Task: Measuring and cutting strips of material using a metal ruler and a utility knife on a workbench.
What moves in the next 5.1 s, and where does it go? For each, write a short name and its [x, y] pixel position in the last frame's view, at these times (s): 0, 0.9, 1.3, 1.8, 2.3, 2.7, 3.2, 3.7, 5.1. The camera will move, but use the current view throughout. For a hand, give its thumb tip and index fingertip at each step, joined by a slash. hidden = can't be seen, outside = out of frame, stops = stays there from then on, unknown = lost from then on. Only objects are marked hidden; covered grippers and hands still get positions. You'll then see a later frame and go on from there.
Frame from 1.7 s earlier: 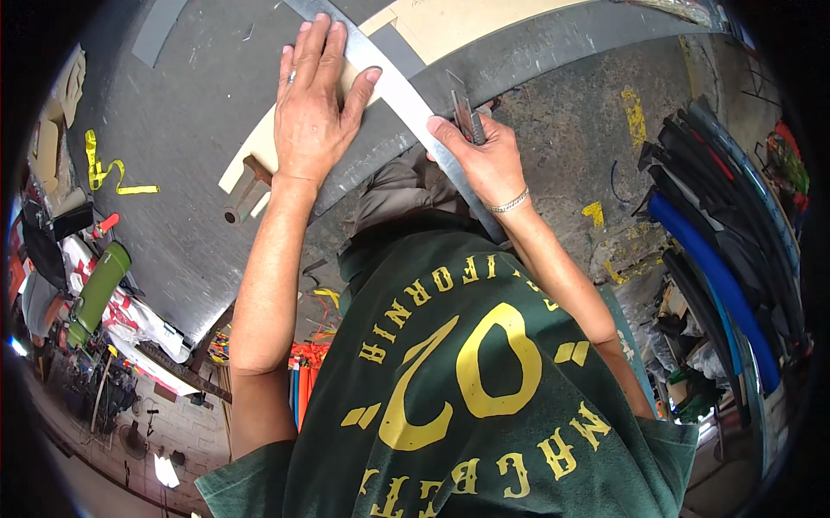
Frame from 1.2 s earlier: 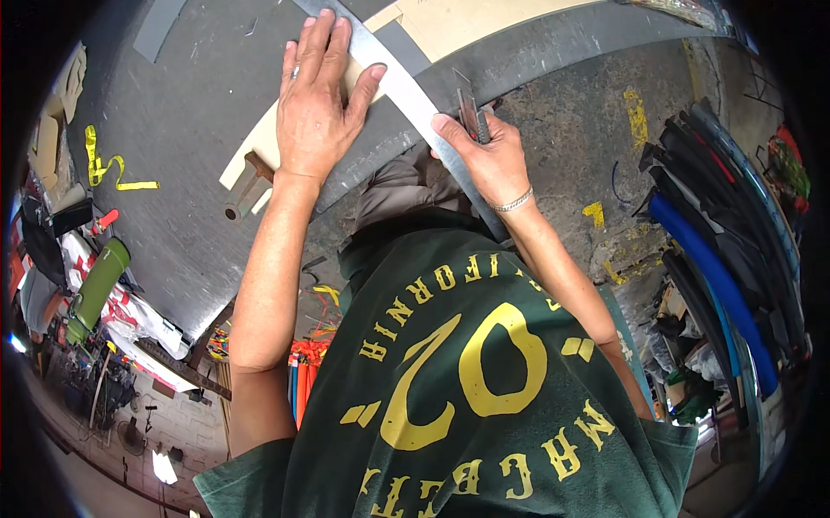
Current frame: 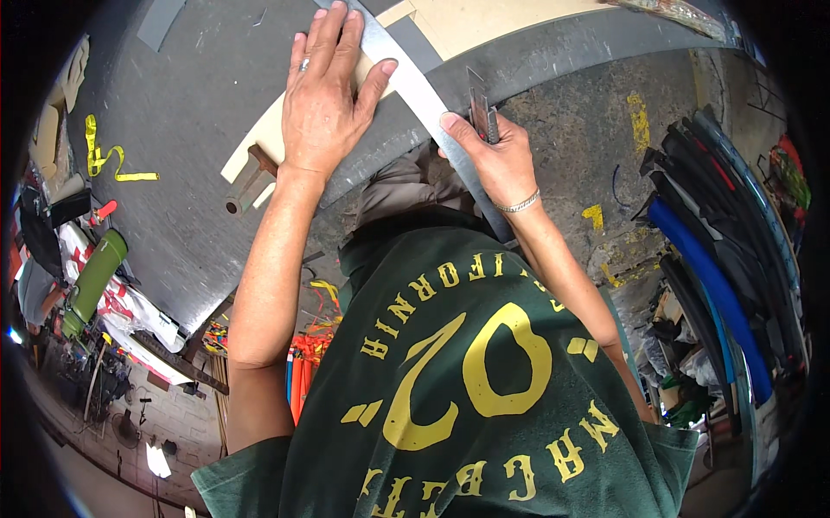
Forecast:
long metal ruler: [415, 91] [425, 85] [426, 85] [428, 92] [427, 102] [438, 99] [430, 101] stops
utility knife: [482, 111] [459, 82] [431, 66] [426, 65] [444, 90] [467, 118] [430, 71] stops
left hand: [392, 66]/[356, 15] [415, 68]/[370, 8] [414, 65]/[371, 7] [407, 75]/[372, 17] [418, 69]/[378, 6] [406, 72]/[372, 12] [405, 75]/[369, 14] [415, 76]/[381, 16] [416, 69]/[381, 14]
right hand: [448, 119]/[450, 129] [472, 112]/[473, 43] [459, 97]/[435, 40] [456, 94]/[429, 36] [470, 128]/[443, 59] [489, 152]/[470, 94] [458, 100]/[433, 43] [462, 110]/[439, 49] [457, 101]/[432, 41]

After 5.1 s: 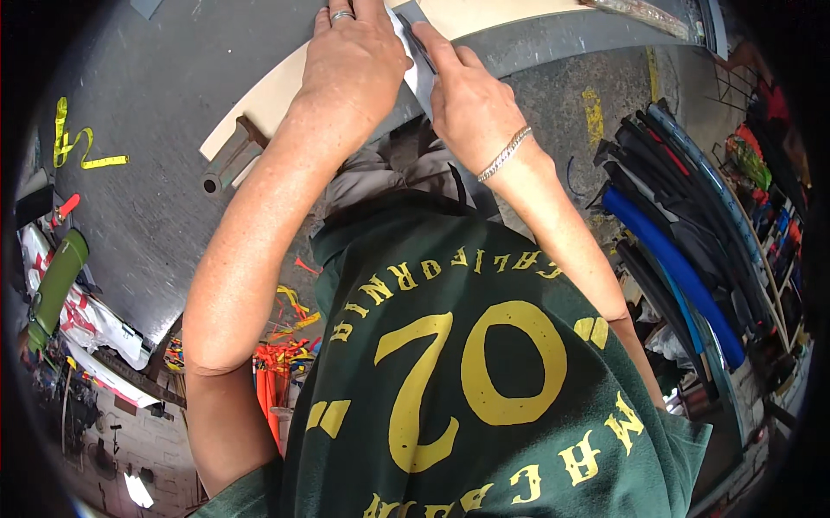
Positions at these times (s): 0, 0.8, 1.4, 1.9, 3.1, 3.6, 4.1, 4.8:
long metal ruler: [419, 82] [418, 82] [423, 82] [424, 80] [408, 69] [418, 82] [424, 85] [463, 72]
utility knife: [423, 54] [426, 53] [421, 42] [428, 49] [418, 47] [434, 73] [476, 116] [508, 114]
left hand: [406, 53]/outside [412, 55]/outside [408, 51]/[390, 6] [411, 53]/outside [399, 53]/outside [430, 54]/outside [391, 54]/outside outside
right hand: [447, 83]/[429, 26] [443, 83]/[432, 29] [451, 84]/[439, 24] [450, 79]/[429, 23] [438, 76]/[426, 28] [449, 99]/[437, 47] [466, 117]/[480, 97] [492, 115]/[499, 123]

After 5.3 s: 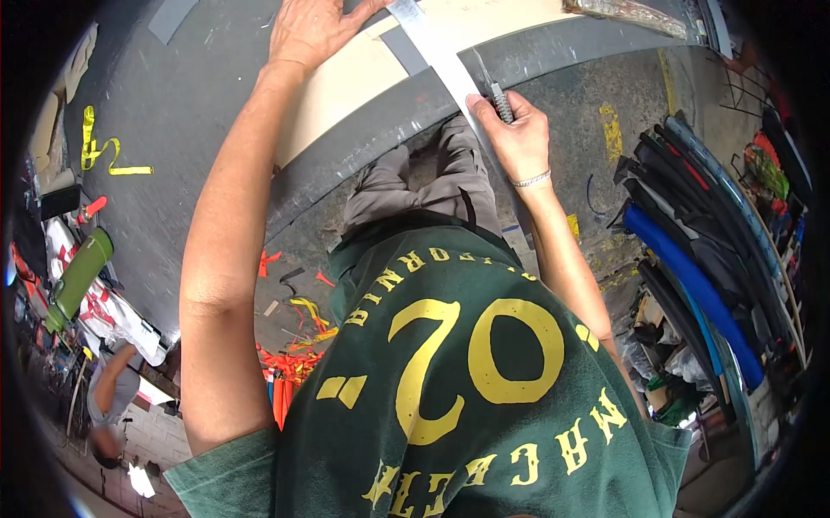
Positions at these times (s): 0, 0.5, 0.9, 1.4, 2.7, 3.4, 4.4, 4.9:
utility knife: [498, 98] [500, 100] [500, 100] [500, 101] [501, 101] [501, 100] [429, 57] [429, 57]
right hand: [475, 100]/[487, 112] [470, 101]/[485, 116] [468, 99]/[485, 112] [469, 100]/[485, 112] [469, 101]/[485, 112] [469, 102]/[488, 113] [455, 87]/[438, 39] [455, 90]/[438, 39]

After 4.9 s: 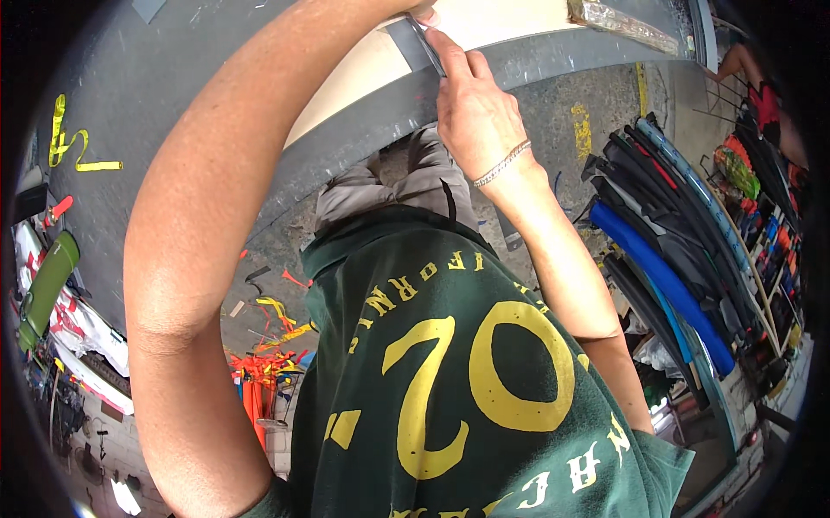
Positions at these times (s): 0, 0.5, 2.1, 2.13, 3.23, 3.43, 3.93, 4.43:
long metal ruler: [441, 70] [453, 69] [457, 80] [456, 77] [449, 76] [449, 68] [451, 73] [452, 75]
utility knife: [431, 53] [444, 83] [466, 117] [469, 115] [436, 58] [448, 95] [438, 58] [440, 58]
right hand: [454, 88]/[442, 35] [467, 118]/[454, 64] [483, 143]/[471, 95] [483, 140]/[471, 90] [462, 103]/[446, 46] [470, 129]/[455, 77] [454, 88]/[444, 39] [462, 96]/[455, 38]

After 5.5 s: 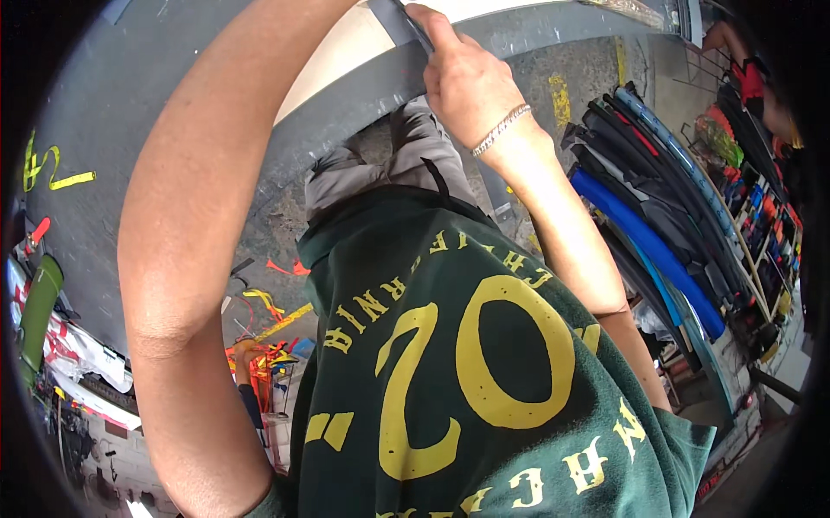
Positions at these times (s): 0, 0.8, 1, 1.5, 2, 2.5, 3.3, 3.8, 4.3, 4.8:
long metal ruler: [434, 45] [406, 50] outside outside [194, 65] [229, 86] [255, 71] [286, 40] [298, 35] [293, 41]
utility knife: [419, 34] [454, 143] [492, 151] [519, 34] [318, 4] [291, 36] [307, 22] outside outside outside
left hand: outside outside [417, 80]/[396, 37] [336, 161]/[316, 148] [211, 137]/[157, 160] [212, 149]/[188, 175] [212, 110]/[179, 132] [233, 93]/[182, 135] [237, 96]/[187, 140] [240, 94]/[188, 139]
right hand: [443, 66]/[426, 16] [457, 165]/[475, 138] [493, 165]/[503, 141] [515, 49]/[514, 20] [346, 6]/outside [320, 29]/[305, 9] [335, 27]/[296, 7] outside outside outside

